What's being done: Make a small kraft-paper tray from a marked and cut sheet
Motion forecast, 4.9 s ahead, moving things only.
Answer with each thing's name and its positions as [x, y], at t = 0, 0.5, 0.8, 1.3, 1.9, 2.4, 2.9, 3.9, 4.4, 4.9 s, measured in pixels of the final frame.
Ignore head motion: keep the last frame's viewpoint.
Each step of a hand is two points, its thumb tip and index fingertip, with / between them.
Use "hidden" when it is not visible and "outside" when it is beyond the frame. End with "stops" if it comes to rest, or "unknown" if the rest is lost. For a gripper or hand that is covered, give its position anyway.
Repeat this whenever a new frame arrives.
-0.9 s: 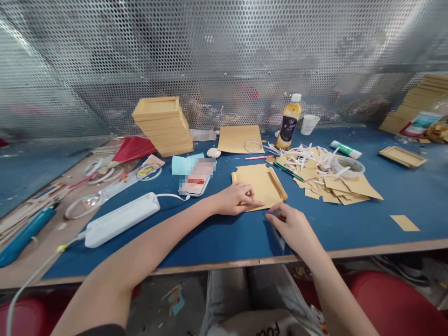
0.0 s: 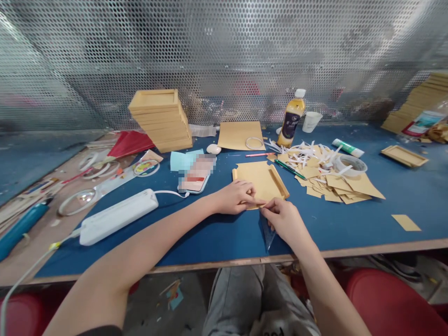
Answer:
clear plastic triangle ruler: [270, 232] [291, 233] [291, 227] [286, 233] [256, 235] [267, 234] [315, 217] [316, 209] stops
left hand: [251, 204]/[264, 206] [250, 203]/[267, 205] [253, 205]/[267, 205] [253, 205]/[266, 205] [249, 203]/[257, 207] [247, 203]/[262, 206] [254, 207]/[259, 200] [260, 213]/[254, 213] [259, 209]/[258, 208] [259, 210]/[264, 209]
right hand: [263, 209]/[266, 213] [280, 207]/[285, 211] [283, 206]/[287, 209] [276, 209]/[280, 213] [251, 211]/[255, 214] [265, 212]/[267, 214] [309, 198]/[310, 200] [274, 210]/[272, 213] [273, 205]/[276, 209] [272, 204]/[275, 208]

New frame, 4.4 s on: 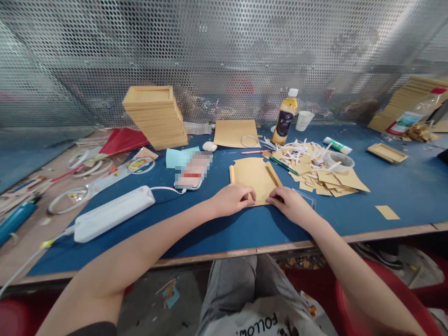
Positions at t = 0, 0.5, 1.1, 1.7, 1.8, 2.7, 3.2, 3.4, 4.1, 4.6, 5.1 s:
clear plastic triangle ruler: [307, 198] [307, 198] [307, 198] [307, 198] [307, 198] [307, 205] [307, 208] [305, 216] [254, 229] [275, 226] [295, 225]
left hand: [255, 203]/[253, 202] [255, 204]/[259, 203] [254, 204]/[256, 204] [249, 204]/[263, 206] [249, 204]/[263, 206] [249, 203]/[264, 206] [248, 203]/[263, 206] [249, 203]/[263, 207] [247, 204]/[250, 209] [247, 202]/[263, 207] [249, 203]/[264, 205]
right hand: [268, 199]/[271, 203] [267, 199]/[270, 203] [271, 198]/[276, 202] [274, 199]/[279, 203] [275, 198]/[280, 203] [283, 197]/[283, 199] [298, 195]/[308, 196] [293, 200]/[299, 200] [249, 210]/[255, 212] [269, 208]/[275, 210] [287, 204]/[293, 208]

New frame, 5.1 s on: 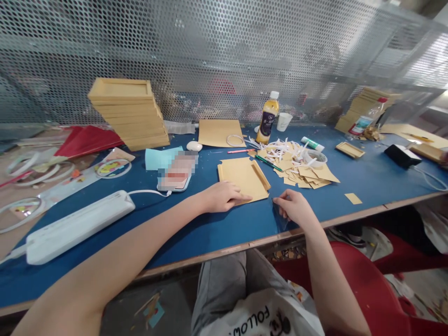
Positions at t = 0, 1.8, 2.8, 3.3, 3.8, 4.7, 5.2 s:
clear plastic triangle ruler: [282, 217] [289, 195] stops
left hand: [238, 200]/[253, 201] [247, 203]/[239, 204] [246, 203]/[238, 204] [246, 203]/[238, 204] [246, 199]/[245, 196] [244, 196]/[246, 191] [243, 193]/[244, 192]

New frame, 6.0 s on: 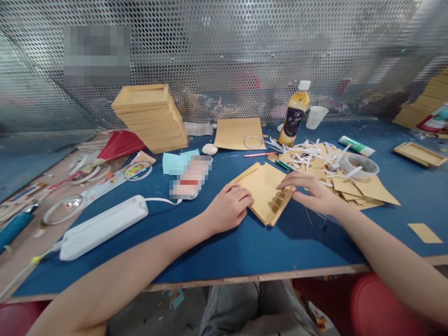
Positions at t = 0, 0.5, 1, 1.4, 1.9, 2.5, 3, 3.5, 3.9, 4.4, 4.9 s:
kraft-paper tray sheet with folded edges: [262, 191] [255, 188] [258, 184] [254, 189] [254, 189] [255, 195] [253, 191] stops
left hand: [246, 205]/[254, 205] [228, 178]/[236, 171] [253, 206]/[260, 187] [242, 198]/[248, 200] [234, 204]/[242, 207] [256, 241]/[244, 223] [252, 216]/[243, 218] [250, 205]/[254, 191] [248, 206]/[259, 204] stops
right hand: [289, 193]/[277, 193] [280, 207]/[274, 208] [276, 201]/[273, 204] [278, 215]/[266, 197] [279, 207]/[272, 207] [274, 221]/[273, 223] [276, 208]/[275, 207] [273, 199]/[275, 198] [270, 196]/[275, 197] [269, 197]/[276, 199] [282, 186]/[281, 178]

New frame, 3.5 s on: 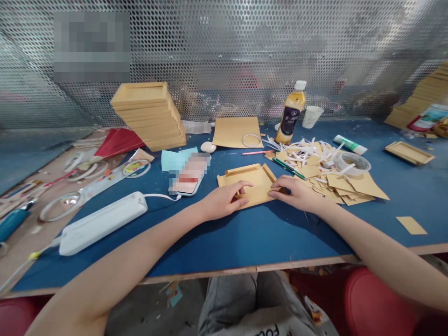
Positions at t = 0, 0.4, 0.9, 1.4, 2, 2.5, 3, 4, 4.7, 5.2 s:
clear plastic triangle ruler: [312, 217] [312, 217] [312, 217] [312, 217] [312, 217] [261, 233] [252, 235] [276, 226] [278, 224] [290, 221]
left hand: [247, 200]/[252, 187] [246, 201]/[257, 200] [247, 202]/[256, 202] [246, 201]/[257, 200] [244, 201]/[257, 201] [244, 203]/[251, 204] [241, 204]/[240, 209] [244, 201]/[257, 199] stops
right hand: [270, 194]/[271, 194] [267, 191]/[271, 193] [266, 192]/[273, 195] [279, 181]/[277, 174] [302, 206]/[312, 202] [244, 214]/[250, 213] [240, 213]/[246, 212] [261, 207]/[268, 206] [264, 205]/[272, 205] [278, 203]/[285, 202]

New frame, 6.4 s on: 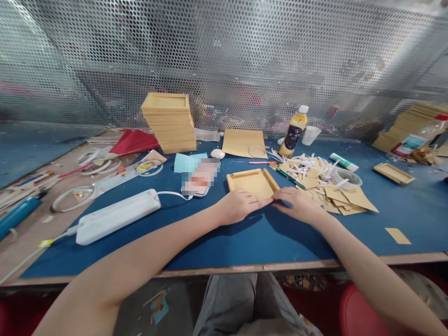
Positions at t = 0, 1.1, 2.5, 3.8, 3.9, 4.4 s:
left hand: [254, 207]/[269, 202] [256, 196]/[248, 202] [255, 202]/[243, 205] [254, 202]/[243, 204] [254, 202]/[244, 204] [254, 203]/[261, 202]
right hand: [274, 204]/[269, 202] [269, 198]/[274, 201] [272, 200]/[277, 202] [273, 201]/[277, 202] [273, 201]/[277, 202] [289, 187]/[288, 187]

